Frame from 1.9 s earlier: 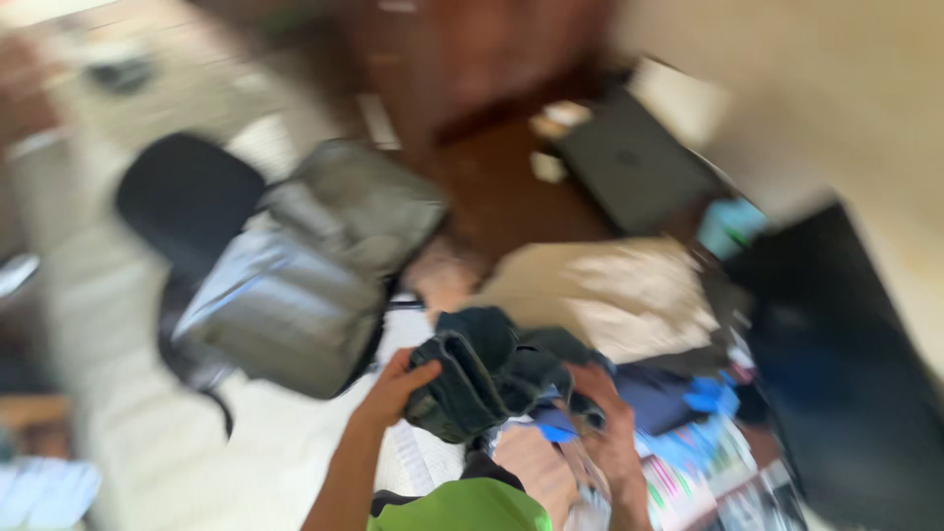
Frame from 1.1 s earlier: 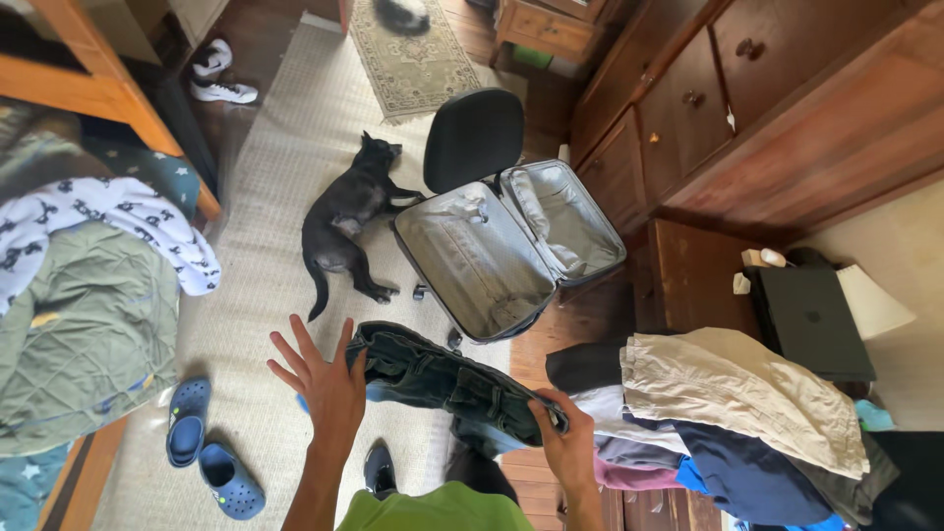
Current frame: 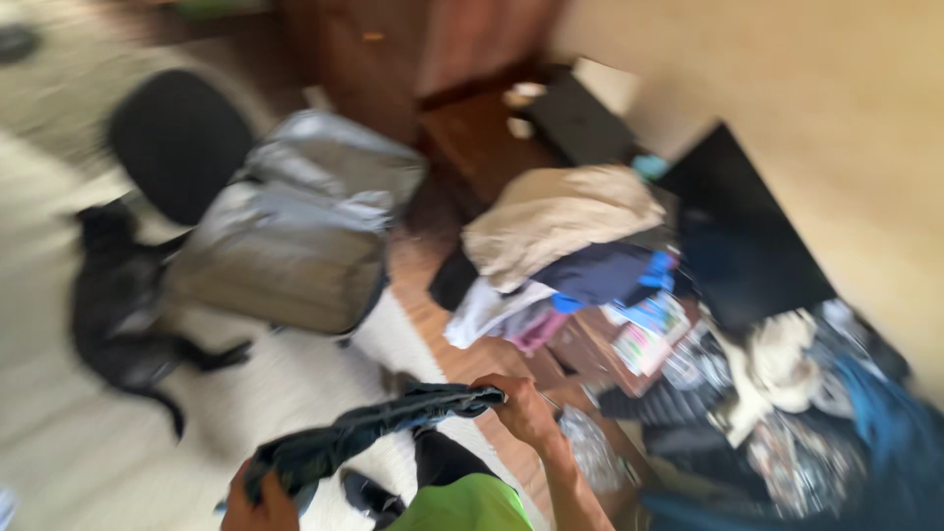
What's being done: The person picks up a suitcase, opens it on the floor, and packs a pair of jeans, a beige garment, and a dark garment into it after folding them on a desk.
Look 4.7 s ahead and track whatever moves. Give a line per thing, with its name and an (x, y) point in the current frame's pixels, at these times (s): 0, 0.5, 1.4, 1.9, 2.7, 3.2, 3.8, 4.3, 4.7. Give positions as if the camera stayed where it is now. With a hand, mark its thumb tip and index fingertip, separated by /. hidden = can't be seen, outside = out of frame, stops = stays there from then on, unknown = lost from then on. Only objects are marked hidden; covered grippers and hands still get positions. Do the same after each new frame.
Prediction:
blue jeans: (369, 431) (476, 371) (444, 331) (455, 339) (561, 360) (608, 252) (558, 234) (558, 234) (552, 255)
left hand: (270, 468)/(260, 456) (392, 332)/(379, 334) (524, 418)/(485, 355) (364, 401)/(324, 350) (461, 346)/(461, 334) (525, 220)/(519, 217) (462, 352)/(454, 343) (477, 362)/(461, 326) (489, 390)/(464, 363)
right hand: (490, 398)/(479, 384) (612, 374)/(615, 351) (496, 350)/(498, 324) (547, 327)/(545, 297) (674, 373)/(689, 351) (772, 181)/(792, 162) (536, 356)/(535, 352) (504, 374)/(508, 367) (512, 407)/(518, 397)

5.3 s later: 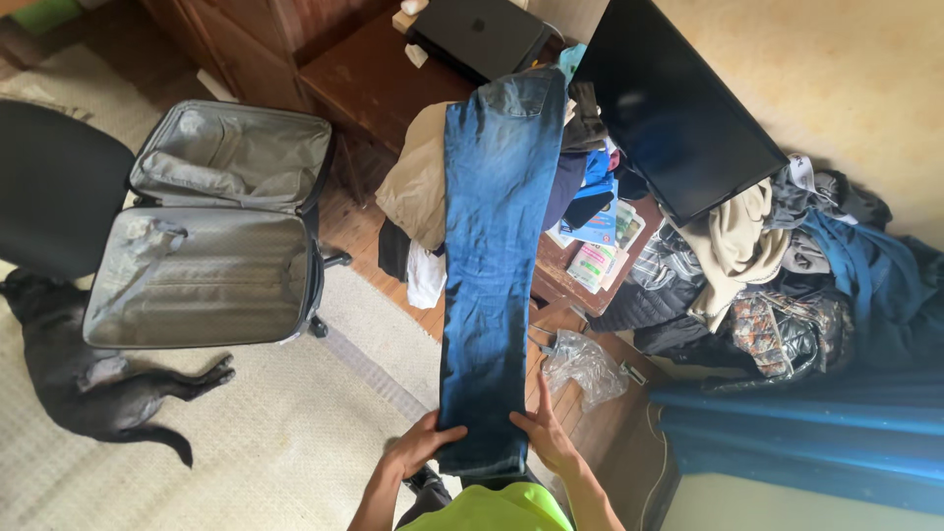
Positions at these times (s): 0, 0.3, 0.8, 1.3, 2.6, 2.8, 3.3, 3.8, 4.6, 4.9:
blue jeans: (494, 258) (478, 259) (467, 254) (484, 256) (490, 206) (502, 204) (496, 226) (502, 214) (506, 189) (507, 156)
left hand: (466, 432)/(466, 419) (448, 453)/(435, 414) (416, 463)/(422, 434) (418, 435)/(441, 408) (479, 315)/(466, 282) (489, 306)/(477, 268) (476, 339)/(455, 289) (471, 323)/(470, 290) (459, 339)/(463, 321) (475, 194)/(473, 171)
right hand: (510, 415)/(517, 380) (497, 424)/(485, 407) (501, 447)/(477, 412) (506, 442)/(484, 419) (522, 325)/(522, 293) (536, 310)/(543, 274) (529, 333)/(520, 295) (523, 311)/(526, 279) (543, 337)/(531, 319) (556, 200)/(558, 180)

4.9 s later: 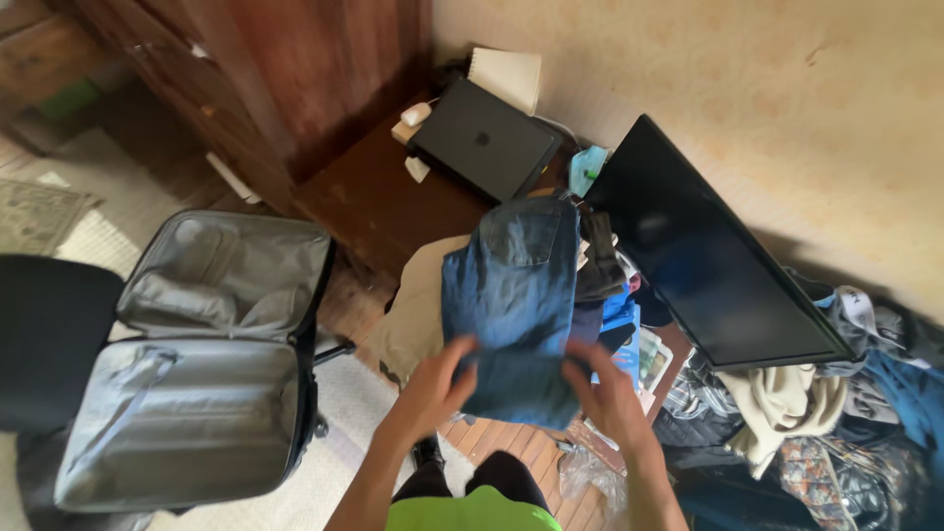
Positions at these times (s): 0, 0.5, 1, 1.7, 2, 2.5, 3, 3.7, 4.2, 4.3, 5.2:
blue jeans: (513, 313) (502, 301) (495, 298) (557, 147) (606, 158) (528, 308) (522, 294) (547, 348) (386, 424) (352, 448) (292, 367)
left hand: (473, 371)/(472, 338) (484, 400)/(483, 356) (445, 395)/(469, 367) (524, 100)/(516, 99) (534, 132)/(525, 123) (489, 308)/(487, 306) (502, 275)/(462, 266) (500, 366)/(492, 345) (324, 457)/(342, 446) (293, 493)/(312, 477) (225, 461)/(242, 453)
right hand: (566, 371)/(570, 346) (515, 393)/(517, 347) (541, 385)/(536, 359) (597, 174)/(607, 153) (651, 190)/(659, 168) (577, 361)/(586, 343) (546, 298)/(578, 294) (576, 344)/(576, 310) (410, 395)/(412, 364) (371, 415)/(373, 384) (301, 349)/(321, 328)

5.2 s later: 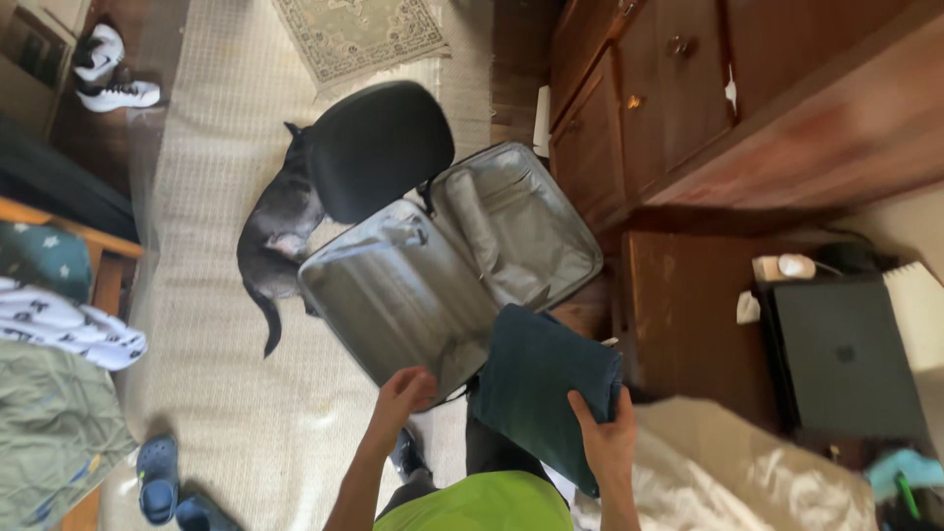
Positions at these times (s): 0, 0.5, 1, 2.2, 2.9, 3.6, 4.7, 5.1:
blue jeans: (546, 391) (584, 274) (562, 236) (516, 204) (474, 189) (482, 175) (491, 196) (491, 196)
gray fabric suitcase divider flap: (479, 243) (475, 218) (425, 227) (439, 237) stops
left hand: (420, 374)/(426, 369) (478, 212)/(458, 212) (402, 231)/(403, 239) (485, 197)/(487, 208) (453, 208)/(431, 189) (479, 255)/(470, 230) (483, 364)/(483, 354) (540, 432)/(542, 414)
right hand: (572, 393)/(593, 385) (597, 305)/(617, 305) (577, 267)/(596, 256) (539, 207)/(545, 204) (482, 196)/(482, 193) (431, 185)/(446, 154) (584, 407)/(602, 386) outside

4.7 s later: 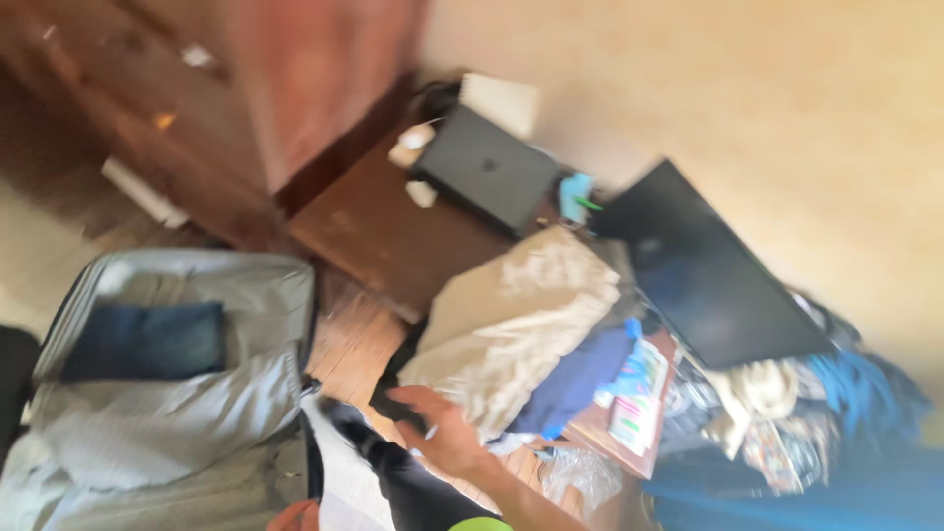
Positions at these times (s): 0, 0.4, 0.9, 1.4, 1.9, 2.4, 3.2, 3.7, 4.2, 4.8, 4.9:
beige trousers: (509, 324) (509, 324) (502, 388) outside outside outside outside outside outside outside outside
left hand: (318, 470)/(310, 463) (405, 470)/(392, 456) (464, 481)/(446, 466) outside outside outside outside outside outside outside outside
right hand: (406, 419)/(403, 387) (609, 328)/(607, 323) (523, 444)/(522, 433) outside outside outside outside outside outside outside outside

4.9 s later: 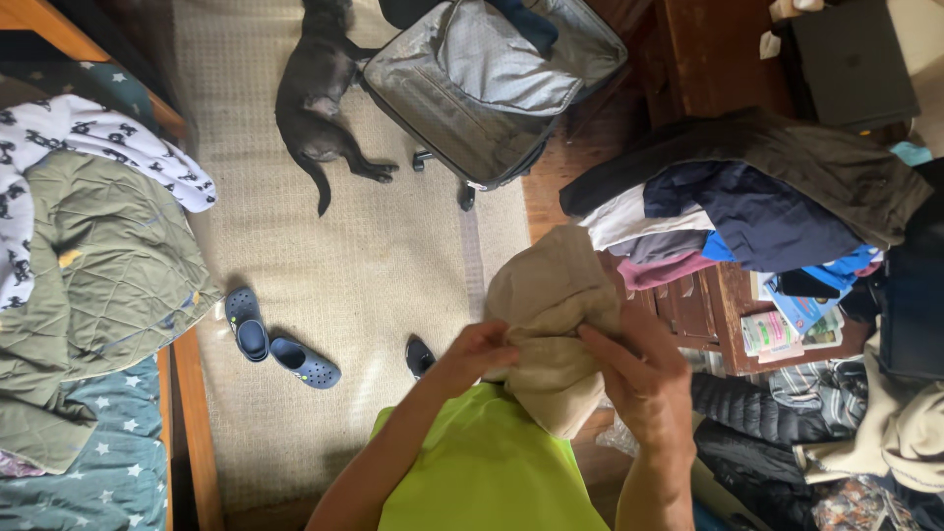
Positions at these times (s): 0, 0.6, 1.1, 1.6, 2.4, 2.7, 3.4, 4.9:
beige trousers: (553, 327) (483, 326) (472, 324) (469, 332) (456, 352) (487, 360) (520, 273) (642, 286)
left hand: (518, 360)/(525, 351) (478, 381)/(478, 362) (475, 377)/(468, 360) (475, 366)/(469, 351) (415, 326)/(427, 293) (487, 336)/(515, 335) (422, 253)/(414, 240) (599, 290)/(607, 257)
right hand: (586, 351)/(577, 333) (534, 365)/(529, 360) (505, 354)/(508, 342) (524, 321)/(526, 317) (529, 384)/(529, 367) (520, 414)/(527, 399) (603, 313)/(604, 304) (681, 326)/(699, 302)

